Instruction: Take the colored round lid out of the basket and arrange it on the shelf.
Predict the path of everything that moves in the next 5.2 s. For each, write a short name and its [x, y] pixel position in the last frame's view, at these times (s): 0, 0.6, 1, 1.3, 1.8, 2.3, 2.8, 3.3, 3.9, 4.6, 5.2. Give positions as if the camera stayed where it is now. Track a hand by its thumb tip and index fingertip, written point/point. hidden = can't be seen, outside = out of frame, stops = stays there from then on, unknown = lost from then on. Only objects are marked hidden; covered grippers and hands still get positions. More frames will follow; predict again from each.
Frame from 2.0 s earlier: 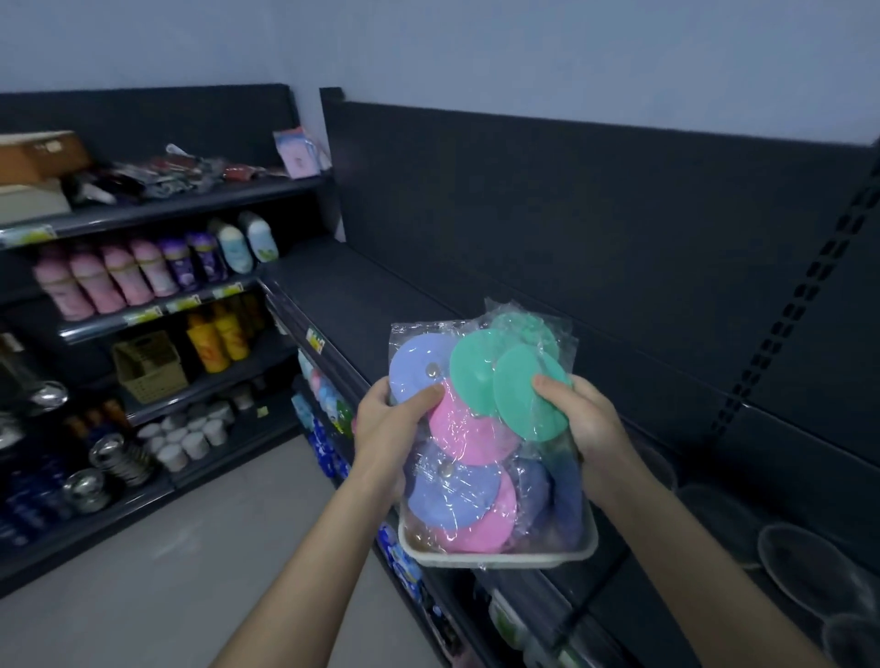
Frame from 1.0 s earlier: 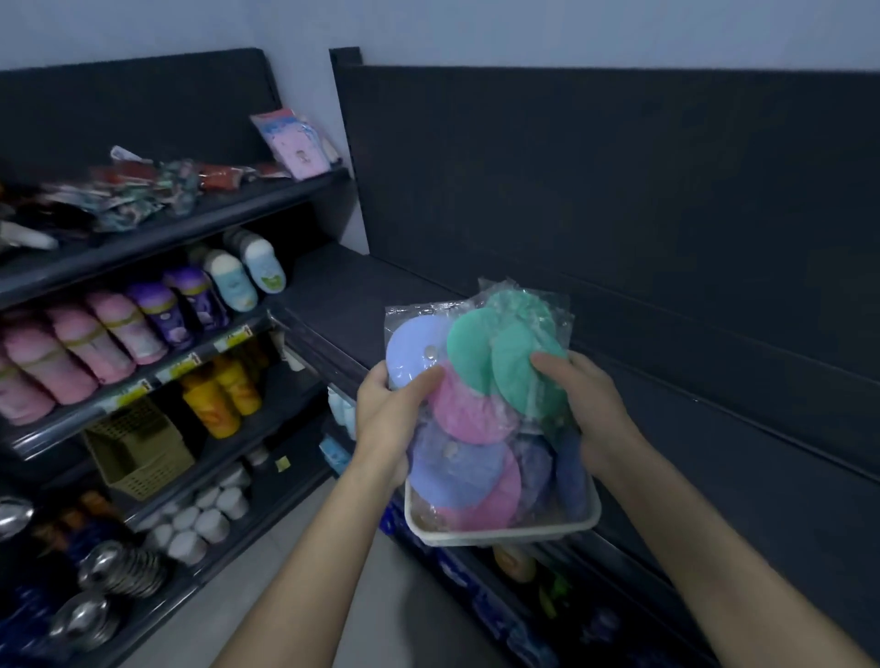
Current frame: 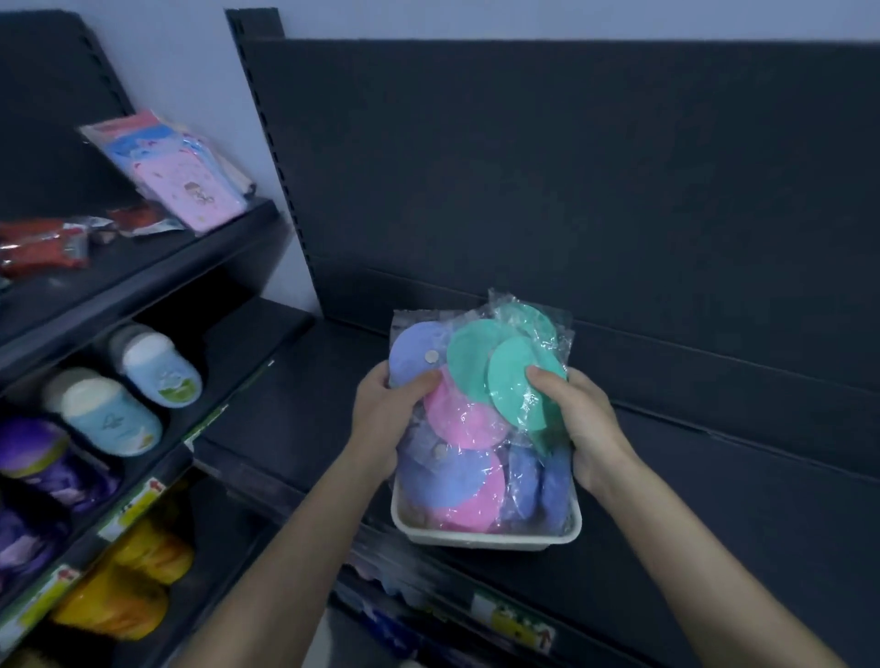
white plastic basket of lids: [485, 466] [480, 461] [540, 479] [592, 499] [656, 522] [656, 504] stops
green round lid in wrapper: [525, 383] [511, 383] [582, 398] [648, 411] [736, 436] [738, 408] [737, 437] [663, 422] [467, 412] [392, 379] [348, 396]
green round lid in wrapper: [474, 358] [476, 348] [543, 362] [602, 375] [680, 394] [670, 389] [670, 389] [616, 379] [432, 366] [341, 339] [331, 336]
blue round lid in wrapper: [421, 355] [449, 341] [506, 355] [549, 367] [604, 383] [600, 383] [578, 397] [576, 409] [505, 407] [440, 404] [438, 399]
pink round lid in wrapper: [466, 412] [414, 374] [491, 388] [565, 407] [668, 439] [627, 428] [627, 428] [627, 428] [485, 449] [492, 445] [492, 445]
left hand: [438, 376]/[426, 365] [452, 359]/[448, 347] [513, 372]/[504, 361] [563, 387]/[545, 376] [633, 407]/[607, 391] [584, 387]/[579, 375] [584, 392]/[567, 355] [632, 391]/[621, 380] [451, 385]/[447, 387] [357, 365]/[370, 365] [351, 380]/[349, 357]
right hand: [526, 370]/[527, 367] [527, 378]/[534, 377] [593, 394]/[599, 397] [652, 404]/[654, 408] [733, 426]/[741, 434] [728, 409]/[762, 411] [749, 435]/[767, 459] [665, 424]/[705, 394] [509, 434]/[510, 414] [429, 432]/[455, 398] [409, 415]/[419, 382]

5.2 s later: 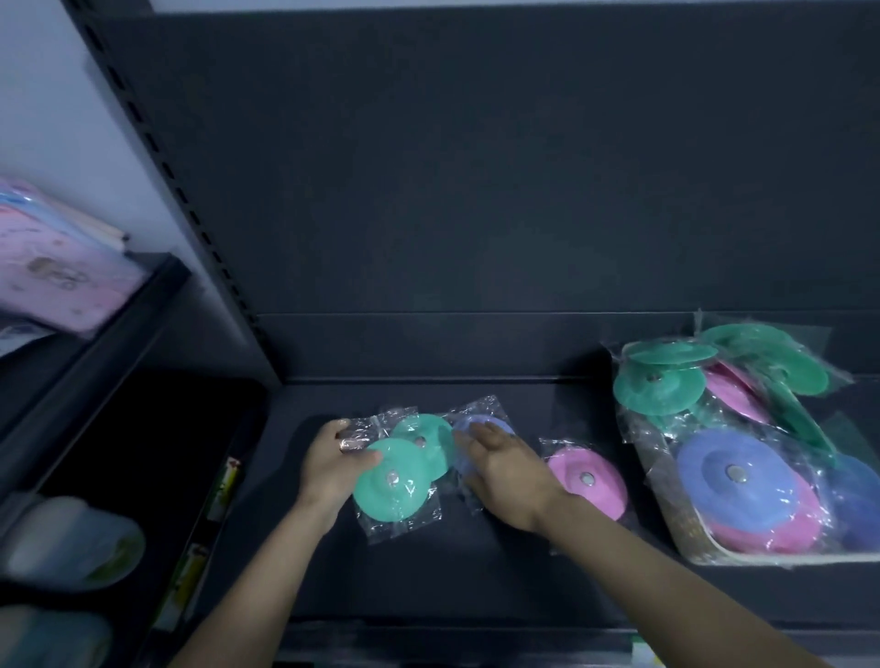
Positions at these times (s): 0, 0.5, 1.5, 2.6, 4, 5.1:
green round lid in wrapper: [392, 478] [363, 451] [352, 408] stops
green round lid in wrapper: [425, 442] [425, 442] [414, 394] [439, 400] stops
blue round lid in wrapper: [481, 438] [515, 432] [528, 439] [519, 440] [567, 450] [570, 427]
pink round lid in wrapper: [587, 482] [587, 482] [587, 482] [587, 482] [671, 484] [671, 456]
left hand: [378, 454]/[362, 427] [339, 445]/[297, 416] [356, 412]/[341, 387] [439, 425]/[438, 397] [579, 468]/[572, 426] [594, 451]/[563, 382]
right hand: [467, 471]/[456, 427] [490, 463]/[494, 436] [427, 425]/[427, 393] [524, 447]/[520, 424] [668, 493]/[652, 454] [668, 481]/[655, 435]

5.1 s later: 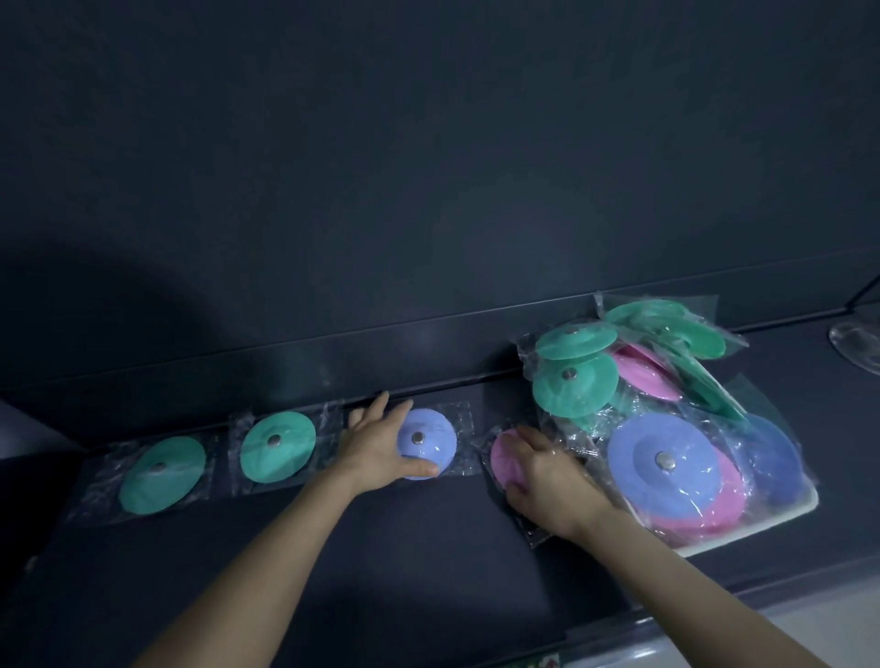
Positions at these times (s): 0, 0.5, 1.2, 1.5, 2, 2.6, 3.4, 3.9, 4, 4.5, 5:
blue round lid in wrapper: [425, 441] [425, 430] [424, 413] [421, 414] [422, 415] [410, 411] stops
pink round lid in wrapper: [512, 459] [553, 446] [522, 435] [528, 424] [530, 396] [540, 411] stops
green round lid in wrapper: [576, 340] [576, 340] [576, 340] [576, 340] [576, 340] [576, 340] [598, 337] [573, 334] [567, 332] [551, 319] [562, 329]
green round lid in wrapper: [575, 383] [575, 383] [575, 383] [575, 383] [575, 383] [575, 383] [588, 379] [561, 383] [556, 381] [541, 372] [545, 385]
green round lid in wrapper: hidden hidden hidden hidden hidden [705, 309] [705, 309] [705, 309] [705, 309] [691, 309] [684, 301]
green round lid in wrapper: hidden hidden hidden hidden hidden [744, 330] [744, 330] [744, 330] [744, 330] [727, 324] [726, 319]
left hand: [437, 469]/[409, 395] [435, 454]/[406, 377] [425, 435]/[418, 393] [418, 443]/[418, 404] [421, 443]/[417, 404] [505, 400]/[496, 358] [599, 327]/[601, 354] [595, 343]/[586, 341] [588, 343]/[585, 339] [581, 335]/[578, 330] [597, 342]/[593, 342]
right hand: [512, 486]/[504, 435] [545, 469]/[546, 427] [522, 441]/[535, 406] [495, 450]/[527, 406] [500, 404]/[556, 386] [583, 400]/[591, 398] [676, 375]/[673, 383] [691, 375]/[677, 376] [708, 374]/[689, 366] [724, 330]/[748, 274] [748, 311]/[731, 317]

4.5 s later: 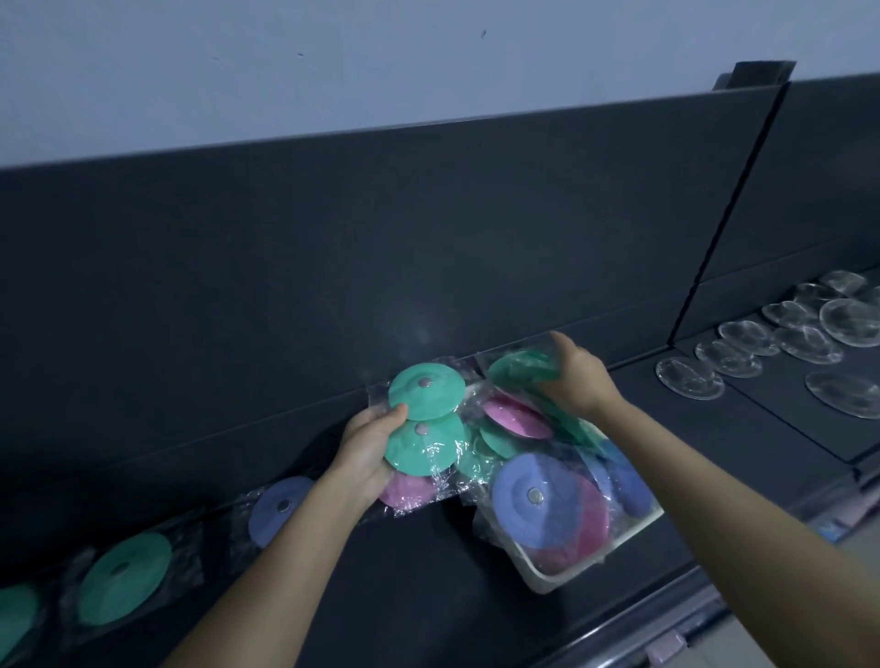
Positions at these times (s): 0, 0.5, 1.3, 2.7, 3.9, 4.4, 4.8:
green round lid in wrapper: [426, 390] [443, 398] [360, 426] [132, 575] outside outside outside
green round lid in wrapper: [425, 442] [436, 454] [359, 489] outside outside outside outside
green round lid in wrapper: [521, 368] [516, 361] [378, 379] [321, 519] stops
green round lid in wrapper: [546, 377] [540, 374] [408, 400] [291, 600] stops
left hand: [412, 408]/[413, 404] [424, 413]/[423, 413] [336, 452]/[340, 443] [47, 616]/[61, 602] outside outside outside
right hand: [540, 384]/[553, 334] [552, 366]/[544, 372] [423, 395]/[410, 378] [161, 582]/[173, 571] outside outside outside

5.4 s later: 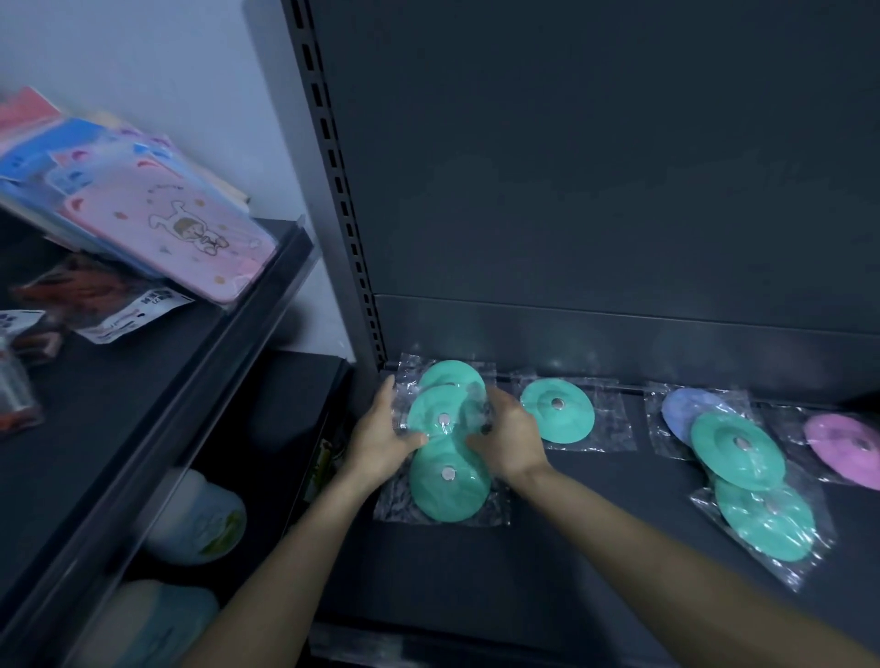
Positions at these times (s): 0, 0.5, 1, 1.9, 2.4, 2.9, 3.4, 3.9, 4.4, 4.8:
green round lid in wrapper: [737, 449] [737, 449] [737, 449] [737, 449] [725, 450] [713, 453] [733, 467] [710, 433] [727, 436] [709, 438]
green round lid in wrapper: [766, 518] [766, 518] [766, 518] [766, 518] [779, 521] [826, 513] [879, 501] [830, 466] [745, 500] [709, 507]
left hand: [425, 438]/[392, 379] [403, 445]/[399, 395] [406, 431]/[402, 381] [667, 451]/[658, 423] [751, 449]/[718, 396] [741, 446]/[704, 405] [699, 429]/[709, 434] [694, 424]/[698, 426] [705, 455]/[703, 450] [699, 441]/[666, 458]
right hand: [472, 440]/[472, 408] [447, 487]/[464, 417] [454, 479]/[474, 411] [772, 493]/[794, 461] [840, 518]/[858, 535] [860, 487]/outside outside outside [780, 481]/[795, 485] [744, 489]/[762, 480]

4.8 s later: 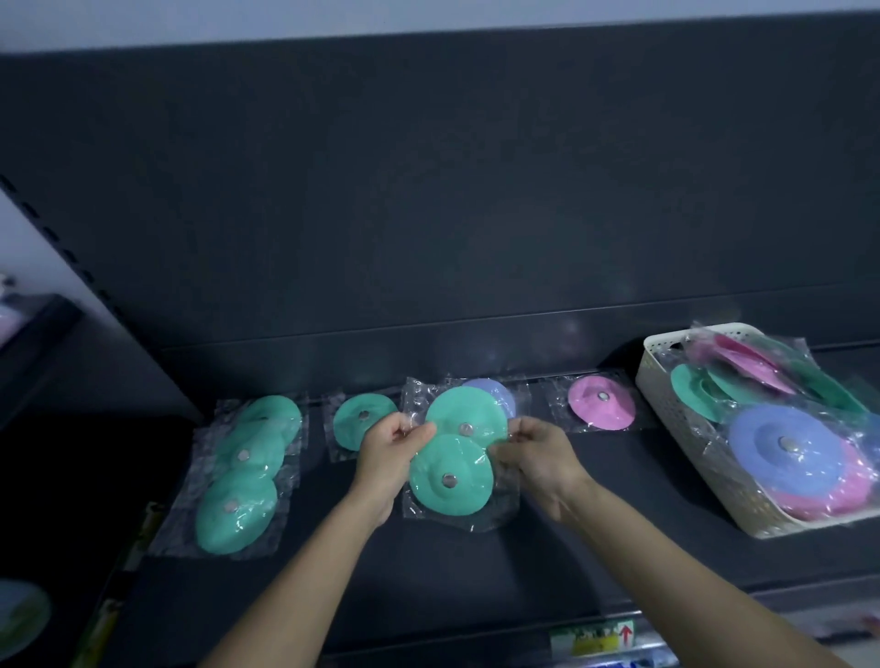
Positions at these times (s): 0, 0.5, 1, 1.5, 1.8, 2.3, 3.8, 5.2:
green round lid in wrapper: [235, 511] [235, 511] [235, 511] [235, 511] [235, 511] [235, 511] [233, 475] [221, 482]
green round lid in wrapper: [466, 417] [405, 425] [269, 489] [208, 542] [221, 524] [212, 528] [197, 526] [197, 526]
green round lid in wrapper: [451, 475] [404, 486] [276, 549] [223, 597] [244, 579] [233, 582] [234, 599] [234, 599]
left hand: [438, 421]/[418, 443] [370, 445]/[363, 459] [233, 506]/[222, 512] [177, 551]/[157, 567] [192, 538]/[176, 549] [180, 538]/[148, 518] [216, 457]/[203, 434] [343, 445]/[335, 407]
right hand: [487, 454]/[494, 442] [445, 460]/[443, 451] [324, 513]/[325, 516] [266, 562]/[271, 558] [282, 543]/[286, 539] [263, 540]/[282, 528] [303, 451]/[293, 457] [417, 448]/[414, 423]

